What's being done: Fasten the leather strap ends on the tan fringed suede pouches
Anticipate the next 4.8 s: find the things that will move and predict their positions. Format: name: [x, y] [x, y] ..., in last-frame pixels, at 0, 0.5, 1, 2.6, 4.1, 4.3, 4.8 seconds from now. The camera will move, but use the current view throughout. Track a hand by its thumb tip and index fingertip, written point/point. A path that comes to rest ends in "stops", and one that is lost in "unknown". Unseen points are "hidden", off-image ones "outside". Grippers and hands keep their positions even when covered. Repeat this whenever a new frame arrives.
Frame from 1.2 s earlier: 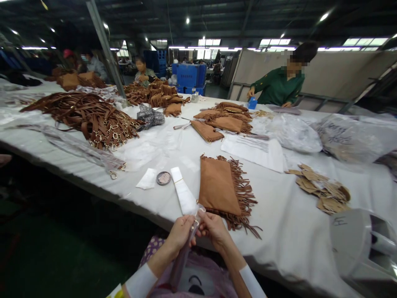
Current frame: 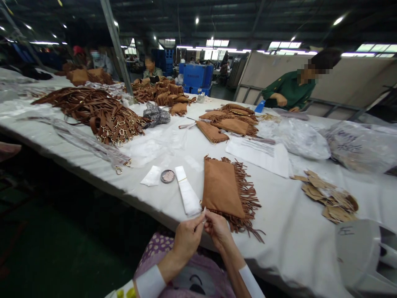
plastic-sleeved wrist strap with clasp: [198, 228] [190, 235] [190, 249] hidden [199, 230] [199, 231] [191, 250]
left hand: [201, 222]/[207, 214] [188, 237]/[192, 228] [206, 220]/[205, 227] unknown
right hand: [204, 208]/[204, 216] [204, 207]/[204, 216] [208, 207]/[206, 218] outside [204, 222]/[208, 233] [204, 223]/[207, 233] [204, 227]/[202, 227]

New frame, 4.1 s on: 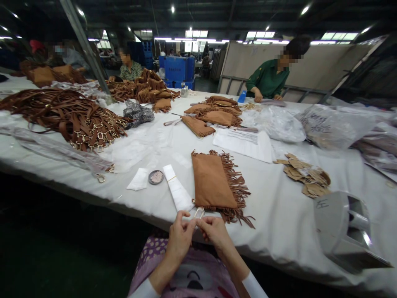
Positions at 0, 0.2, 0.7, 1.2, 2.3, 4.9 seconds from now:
plastic-sleeved wrist strap with clasp: [192, 227] [192, 228] [186, 249] [191, 233] [193, 247] [231, 227]
left hand: [194, 219]/[194, 221] [194, 220]/[197, 221] [197, 218]/[195, 222] [195, 217]/[196, 219] [205, 226]/[198, 217] [139, 172]/[139, 177]
right hand: [196, 218]/[201, 228] [196, 219]/[200, 228] [196, 223]/[194, 223] [198, 219]/[197, 214] [209, 208]/[201, 214] unknown

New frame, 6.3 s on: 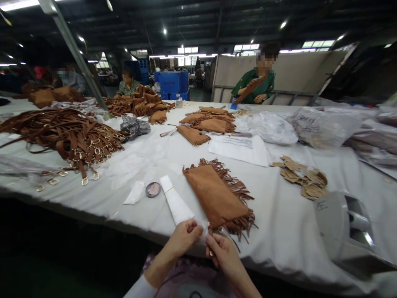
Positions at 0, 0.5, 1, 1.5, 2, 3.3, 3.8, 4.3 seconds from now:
small clear plastic sleeve: [202, 232] [199, 236] [198, 237] [195, 255] [197, 253] [200, 252] [203, 254] [206, 247]
left hand: [204, 224]/[204, 230] [202, 229]/[202, 236] [198, 222]/[198, 228] [194, 259]/[196, 264] [198, 243]/[197, 248] [199, 260]/[198, 263] [208, 250]/[206, 260] [211, 240]/[207, 257]
right hand: [207, 232]/[208, 249] [204, 235]/[207, 251] [205, 239]/[205, 255] [206, 235]/[199, 240] [204, 243]/[202, 248] [206, 234]/[203, 241] [210, 229]/[206, 235] [207, 224]/[209, 234]

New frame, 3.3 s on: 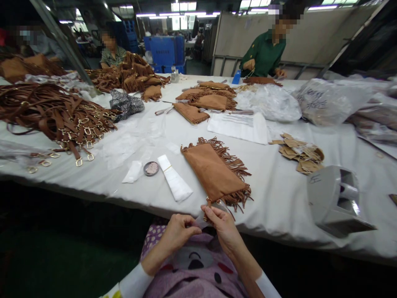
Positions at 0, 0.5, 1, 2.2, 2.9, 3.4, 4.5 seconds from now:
plastic-sleeved wrist strap with clasp: [226, 210] [226, 210] [226, 210] [226, 210] [226, 210] [251, 242] [241, 241]
small clear plastic sleeve: [200, 223] [203, 224] [206, 218] [206, 208] [207, 209] [203, 209] [207, 207]
left hand: [200, 229]/[198, 231] [208, 221]/[206, 228] [211, 212]/[207, 226] [204, 202]/[205, 209] [202, 214]/[207, 207] [206, 210]/[204, 218] [207, 211]/[202, 219]
right hand: [206, 207]/[203, 213] [210, 203]/[206, 208] [207, 199]/[208, 207] [204, 207]/[207, 211] [206, 204]/[206, 213] [249, 207]/[245, 217] [286, 227]/[281, 231]

